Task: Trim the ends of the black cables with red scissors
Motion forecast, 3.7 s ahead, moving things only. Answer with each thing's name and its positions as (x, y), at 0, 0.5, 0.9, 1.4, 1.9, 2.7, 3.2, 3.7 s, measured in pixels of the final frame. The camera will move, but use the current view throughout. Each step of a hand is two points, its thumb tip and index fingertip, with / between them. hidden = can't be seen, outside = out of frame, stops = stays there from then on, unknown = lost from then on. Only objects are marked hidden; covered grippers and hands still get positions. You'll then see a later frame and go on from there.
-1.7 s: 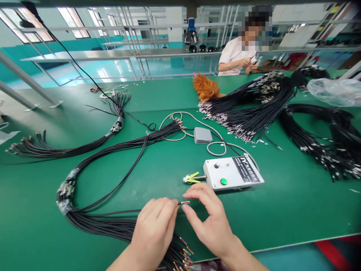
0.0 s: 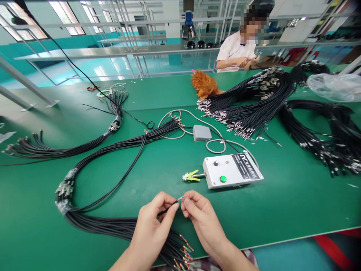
single black cable: (172, 204) (172, 203) (172, 205) (170, 209) (169, 201) (177, 199) (137, 210) (141, 200)
left hand: (179, 204)/(179, 211) (177, 203)/(176, 211) (178, 203)/(177, 211) (180, 207)/(180, 206) (184, 199)/(182, 204) (180, 198)/(180, 207) (178, 187)/(179, 195) (179, 177)/(181, 184)
right hand: (183, 199)/(182, 203) (179, 201)/(179, 206) (182, 201)/(181, 201) (178, 205)/(180, 209) (178, 204)/(183, 210) (188, 203)/(188, 199) (192, 186)/(194, 180) (196, 175)/(196, 178)

